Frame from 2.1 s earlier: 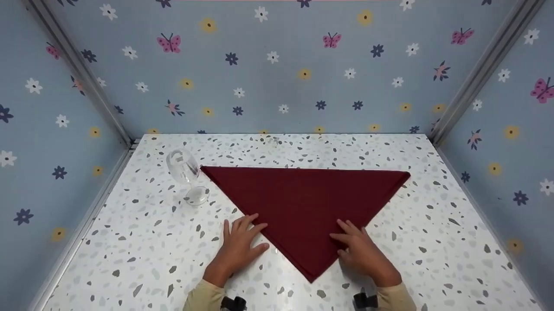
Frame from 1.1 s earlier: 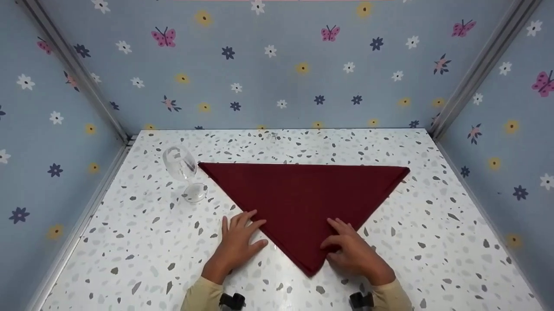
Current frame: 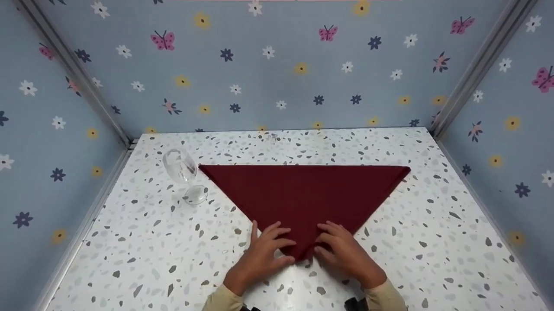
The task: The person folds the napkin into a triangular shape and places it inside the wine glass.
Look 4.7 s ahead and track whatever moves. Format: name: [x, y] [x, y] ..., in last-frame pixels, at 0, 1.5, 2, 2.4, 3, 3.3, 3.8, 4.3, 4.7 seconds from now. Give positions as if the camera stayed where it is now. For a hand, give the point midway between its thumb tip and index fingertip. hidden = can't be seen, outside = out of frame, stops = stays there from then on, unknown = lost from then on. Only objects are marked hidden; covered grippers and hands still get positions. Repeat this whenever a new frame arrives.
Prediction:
left hand: [287, 247] [303, 247] [301, 246] [295, 238] [293, 236] [290, 235] [287, 228] [286, 233] [287, 234]
right hand: [309, 243] [302, 244] [307, 243] [308, 232] [316, 233] [319, 231] [325, 229] [333, 231] [332, 232]

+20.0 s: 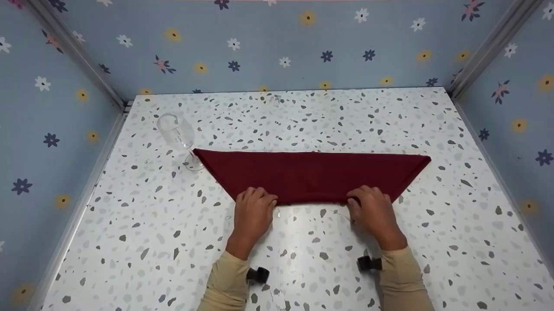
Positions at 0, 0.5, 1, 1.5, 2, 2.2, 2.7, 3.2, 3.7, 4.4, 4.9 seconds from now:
left hand: [270, 195] [266, 195] [267, 195] [268, 195] [266, 193] [264, 192] [262, 194] [261, 193] [258, 192] [253, 193] [254, 192]
right hand: [342, 193] [346, 191] [346, 195] [346, 196] [346, 193] [347, 192] [352, 193] [349, 192] [350, 191] stops

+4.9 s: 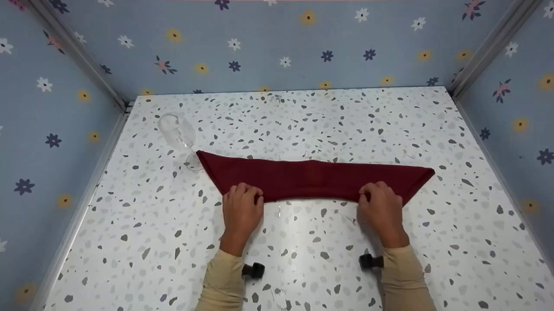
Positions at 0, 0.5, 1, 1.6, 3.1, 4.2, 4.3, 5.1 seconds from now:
left hand: [255, 191] [254, 190] [251, 187] [249, 189] [266, 187] [274, 184] stops
right hand: [355, 190] [353, 190] [356, 187] [359, 188] [343, 187] stops

